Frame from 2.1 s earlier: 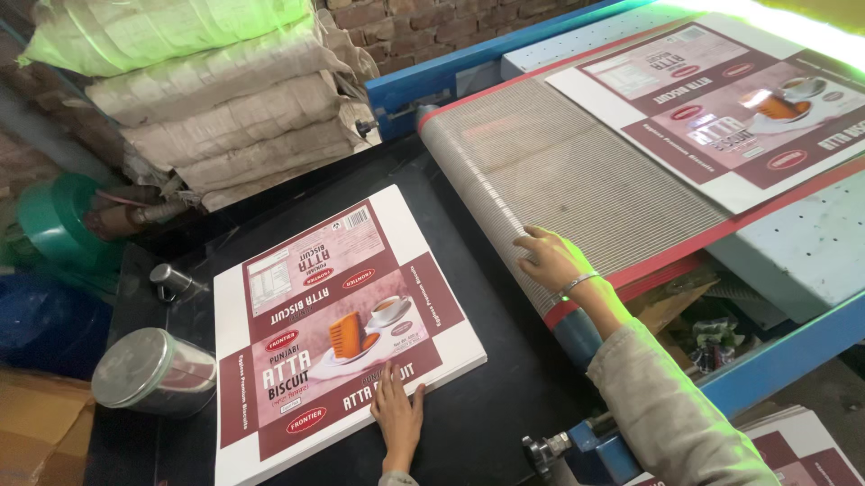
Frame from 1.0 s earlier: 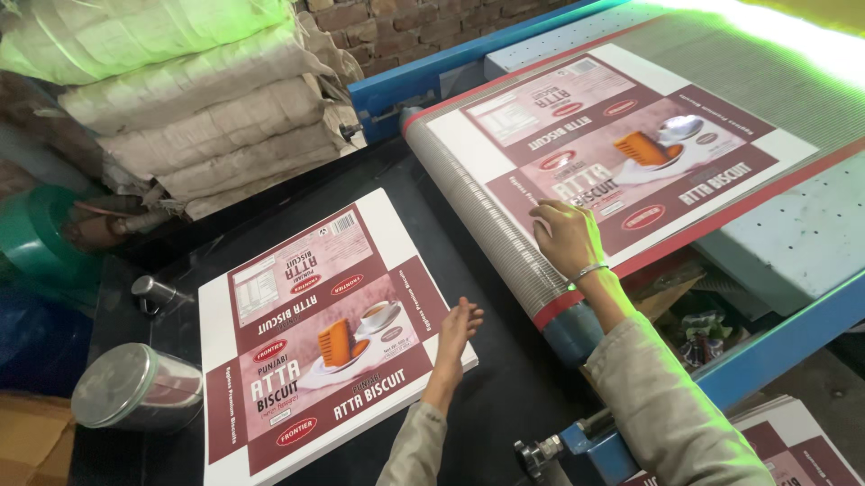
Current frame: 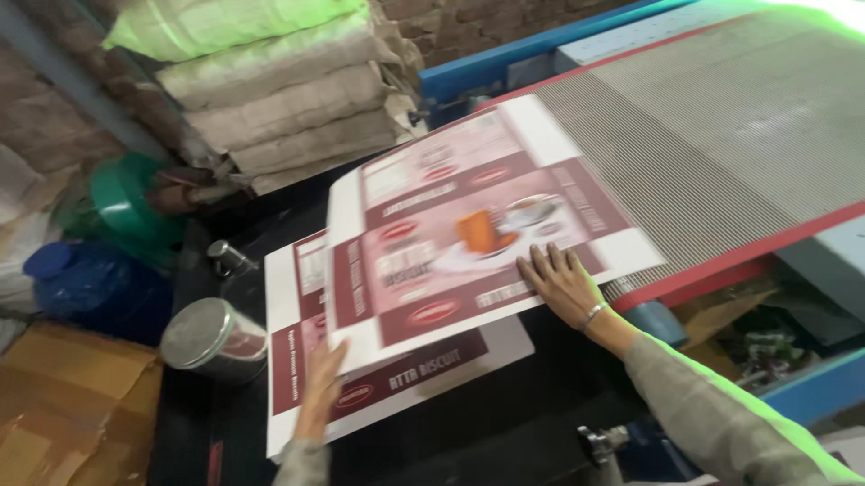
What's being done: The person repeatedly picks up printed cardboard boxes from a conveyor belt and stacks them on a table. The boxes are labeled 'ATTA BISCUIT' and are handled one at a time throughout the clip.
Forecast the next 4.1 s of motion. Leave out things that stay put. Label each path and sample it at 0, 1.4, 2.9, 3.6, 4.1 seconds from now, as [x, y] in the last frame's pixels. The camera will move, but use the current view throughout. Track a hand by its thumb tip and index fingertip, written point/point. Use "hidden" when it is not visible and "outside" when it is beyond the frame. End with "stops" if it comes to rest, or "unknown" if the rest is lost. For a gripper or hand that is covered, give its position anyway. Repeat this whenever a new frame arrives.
printed Atta Biscuit box sheet: [466, 227] [385, 309] stops
left hand: [345, 344]/[351, 335] [355, 423]/[332, 367] [485, 372]/[467, 347] [486, 372]/[469, 348] [483, 365]/[466, 346]
right hand: [538, 280]/[520, 252] [525, 289]/[518, 254] [551, 265]/[542, 234] [555, 263]/[547, 235] [565, 251]/[557, 228]

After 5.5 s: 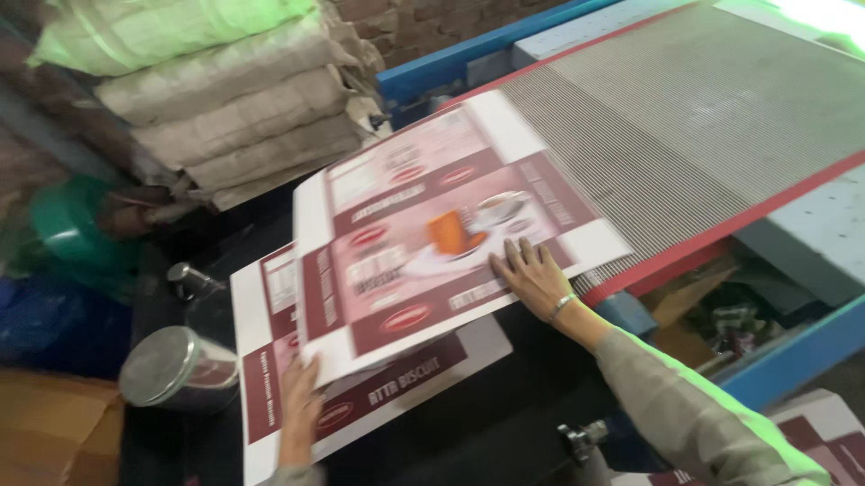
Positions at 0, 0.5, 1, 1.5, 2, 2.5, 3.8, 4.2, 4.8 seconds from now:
printed Atta Biscuit box sheet: [435, 227] [346, 331] [344, 334] [352, 334] [352, 334] [352, 334] [352, 334] hidden hidden
printed Atta Biscuit box sheet: [818, 19] [818, 19] [818, 19] [818, 19] [818, 19] [818, 19] [525, 197] [356, 305] [346, 327]
left hand: [315, 388]/[316, 359] [265, 464]/[232, 459] outside/[246, 461] [326, 481]/[296, 429] [473, 401]/[450, 365] [456, 387]/[444, 360] [410, 343]/[413, 317] [264, 438]/[260, 429] outside/[242, 452]
right hand: [513, 279]/[491, 252] [495, 374]/[463, 352] [496, 360]/[483, 319] [502, 295]/[495, 250] [537, 262]/[528, 238] [536, 264]/[530, 250] [535, 309]/[503, 261] [478, 347]/[453, 329] [485, 346]/[488, 304]

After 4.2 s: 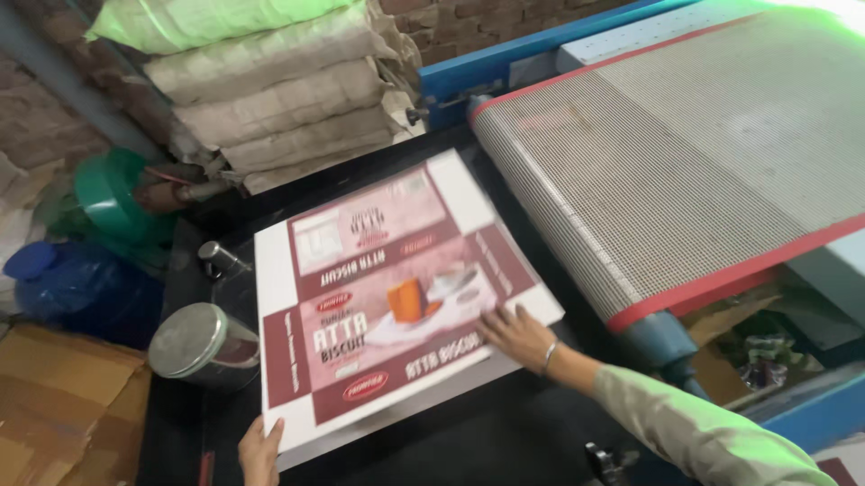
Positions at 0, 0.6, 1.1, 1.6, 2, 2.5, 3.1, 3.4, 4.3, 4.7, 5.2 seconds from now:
printed Atta Biscuit box sheet: [392, 286] [376, 308] [380, 314] [390, 322] [390, 322] [390, 322] [390, 322] [390, 322] [390, 322] hidden hidden
printed Atta Biscuit box sheet: hidden outside outside outside outside outside outside [800, 153] [556, 199] [378, 305] [381, 310]
left hand: [287, 410]/[282, 401] [306, 473]/[263, 422] [312, 477]/[269, 422] [446, 416]/[413, 381] [471, 418]/[450, 396] [468, 418]/[453, 403] [466, 416]/[454, 405] [462, 410]/[445, 398] [421, 344]/[422, 316] [279, 418]/[265, 407] [292, 448]/[264, 402]
right hand: [505, 341]/[480, 321] [510, 342]/[515, 300] [511, 342]/[500, 303] [570, 278]/[564, 260] [582, 265]/[576, 256] [588, 259]/[581, 248] [599, 253]/[592, 241] [630, 237]/[638, 215] [558, 319]/[533, 258] [496, 354]/[469, 334] [512, 338]/[513, 294]

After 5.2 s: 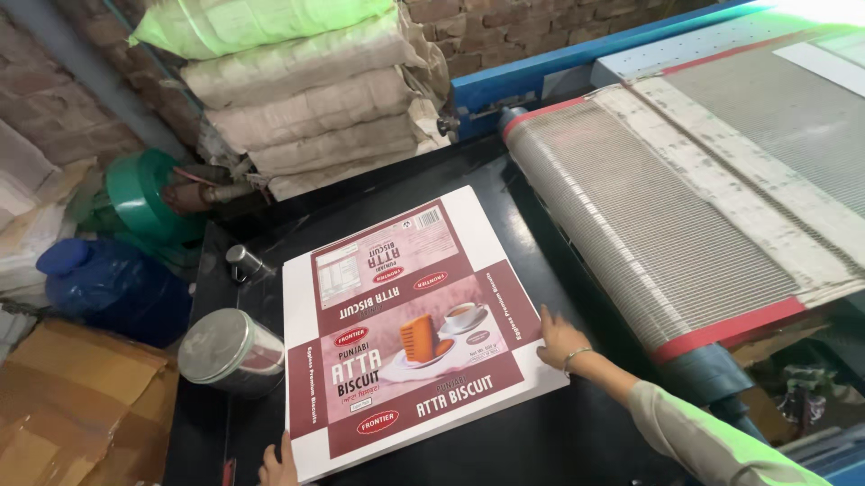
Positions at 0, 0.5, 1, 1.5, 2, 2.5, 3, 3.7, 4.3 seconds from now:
printed Atta Biscuit box sheet: [831, 61] [831, 61] [831, 61] [831, 61] [831, 61] [787, 175] [709, 202] [412, 323] [406, 330]
left hand: [312, 462]/[286, 415] [323, 484]/[291, 429] [487, 423]/[448, 387] [517, 414]/[495, 397] [515, 409]/[504, 400] [541, 372]/[556, 371] [580, 325]/[578, 315] [298, 439]/[282, 425] [323, 485]/[285, 435]
right hand: [539, 355]/[540, 310] [530, 348]/[518, 299] [629, 268]/[628, 235] [631, 267]/[626, 236] [633, 265]/[628, 238] [647, 251]/[642, 228] [608, 300]/[611, 233] [544, 373]/[516, 351] [549, 368]/[538, 325]

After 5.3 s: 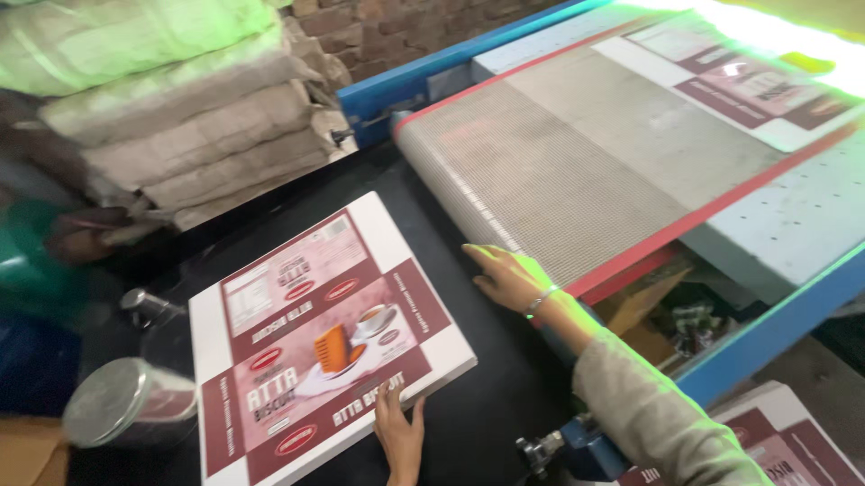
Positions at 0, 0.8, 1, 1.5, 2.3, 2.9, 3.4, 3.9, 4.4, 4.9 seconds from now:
printed Atta Biscuit box sheet: [750, 68] [750, 68] [750, 68] [750, 68] [610, 152] [464, 201] [311, 339] [313, 331] [321, 335] [324, 336]
left hand: [417, 399]/[395, 385] [403, 401]/[388, 393] [402, 401]/[387, 393] [414, 359]/[395, 349] [470, 264]/[474, 271] [354, 327]/[356, 304] [223, 464]/[195, 459] outside/[204, 451] outside/[218, 459] [329, 446]/[297, 397]
right hand: [478, 282]/[467, 244] [480, 279]/[470, 243] [482, 277]/[470, 242] [519, 235]/[516, 205] [547, 215]/[547, 192] [495, 300]/[473, 242] [460, 361]/[434, 341] [471, 376]/[443, 324] [471, 376]/[439, 331] [452, 333]/[429, 301]

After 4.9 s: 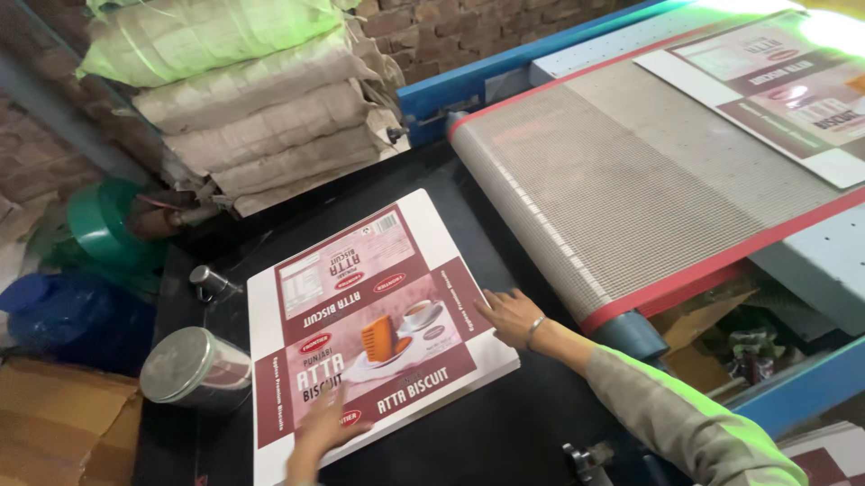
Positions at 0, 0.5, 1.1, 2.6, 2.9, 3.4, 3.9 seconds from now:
printed Atta Biscuit box sheet: [781, 88] [781, 88] [781, 88] [364, 323] [359, 323] [362, 327] [367, 324]
left hand: [370, 433]/[342, 382] [459, 387]/[434, 358] [471, 338]/[457, 331] [274, 433]/[268, 432] [290, 450]/[250, 430] outside/[270, 432] [294, 484]/[269, 432]
right hand: [497, 333]/[476, 300] [508, 286]/[496, 262] [552, 239]/[545, 215] [500, 362]/[474, 344] [514, 369]/[482, 330] [514, 394]/[485, 341] [526, 363]/[502, 328]

